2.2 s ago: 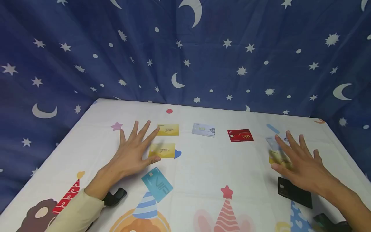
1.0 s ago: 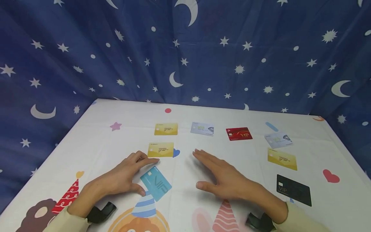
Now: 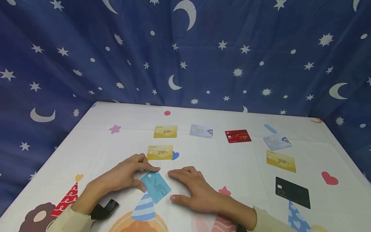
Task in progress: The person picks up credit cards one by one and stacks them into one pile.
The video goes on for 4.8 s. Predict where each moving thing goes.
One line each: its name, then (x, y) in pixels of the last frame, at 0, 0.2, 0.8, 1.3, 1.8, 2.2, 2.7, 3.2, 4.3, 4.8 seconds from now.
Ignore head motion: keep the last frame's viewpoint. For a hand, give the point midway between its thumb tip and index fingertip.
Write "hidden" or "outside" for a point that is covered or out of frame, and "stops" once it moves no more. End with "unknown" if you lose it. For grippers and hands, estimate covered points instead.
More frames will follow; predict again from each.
teal VIP card: (155, 186) (156, 186) (157, 184) (156, 181) (157, 182) (157, 182) (158, 178) (160, 170) (187, 153) (201, 145)
left hand: (153, 180) (153, 179) (153, 181) (151, 180) (151, 180) (151, 180) (153, 173) (153, 165) (177, 153) (191, 145)
right hand: (168, 184) (168, 185) (167, 190) (162, 187) (162, 183) (162, 183) (163, 178) (165, 171) (195, 155) (209, 146)

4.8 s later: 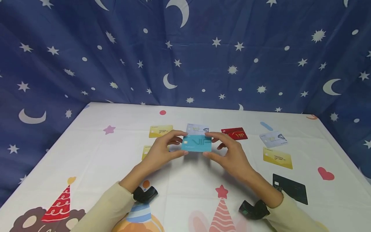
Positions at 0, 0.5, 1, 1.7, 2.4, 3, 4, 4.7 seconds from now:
teal VIP card: (197, 143) (202, 144) (200, 149) stops
left hand: (186, 144) (192, 145) (191, 151) (190, 152) (190, 152) (181, 147) (149, 151) (146, 152)
right hand: (205, 144) (210, 145) (207, 151) (207, 152) (207, 153) (202, 150) (170, 150) (163, 151)

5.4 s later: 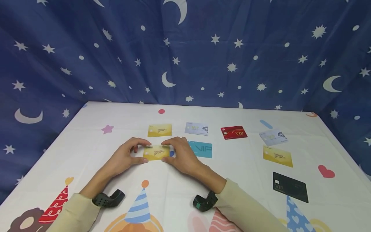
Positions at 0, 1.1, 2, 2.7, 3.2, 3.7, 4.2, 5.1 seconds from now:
gold card: (157, 153) (157, 153) (156, 150) (163, 147) (176, 145) (189, 145) (197, 147) (198, 148)
left hand: (148, 152) (148, 151) (146, 148) (154, 147) (167, 145) (179, 145) (188, 146) (189, 147)
right hand: (161, 152) (161, 150) (162, 152) (171, 150) (183, 146) (195, 147) (203, 149) (205, 151)

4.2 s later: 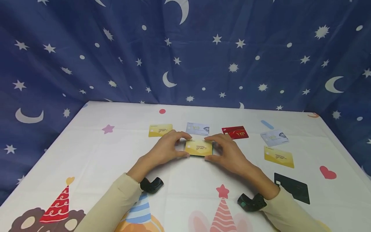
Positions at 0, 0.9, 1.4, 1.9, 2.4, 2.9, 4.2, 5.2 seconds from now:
left hand: (189, 147) (190, 147) (190, 147) (190, 147) (190, 147) (190, 146) (190, 147) (156, 133)
right hand: (204, 149) (206, 151) (206, 151) (206, 151) (206, 151) (205, 151) (207, 151) (182, 136)

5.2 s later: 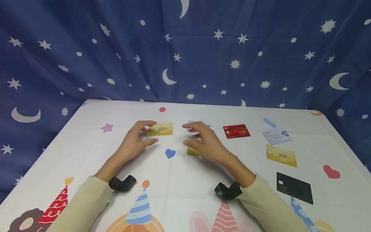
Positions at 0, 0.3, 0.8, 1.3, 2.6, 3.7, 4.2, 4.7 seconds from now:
gold card: (161, 129) (161, 129) (161, 130) (158, 131) (164, 130) (178, 129) (189, 132) (198, 139)
left hand: (155, 132) (150, 130) (151, 129) (150, 129) (154, 129) (166, 128) (178, 130) (188, 138)
right hand: (182, 136) (169, 131) (165, 131) (168, 127) (172, 129) (187, 128) (200, 132) (208, 139)

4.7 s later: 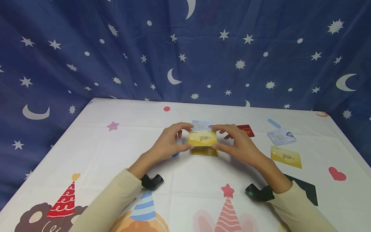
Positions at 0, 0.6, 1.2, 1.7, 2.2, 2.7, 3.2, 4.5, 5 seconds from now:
gold card: (202, 139) (206, 145) (206, 147) stops
left hand: (192, 137) (197, 144) (197, 146) (197, 145) (197, 145) (197, 145) (196, 145) (196, 141) (193, 126)
right hand: (213, 139) (215, 146) (214, 150) stops

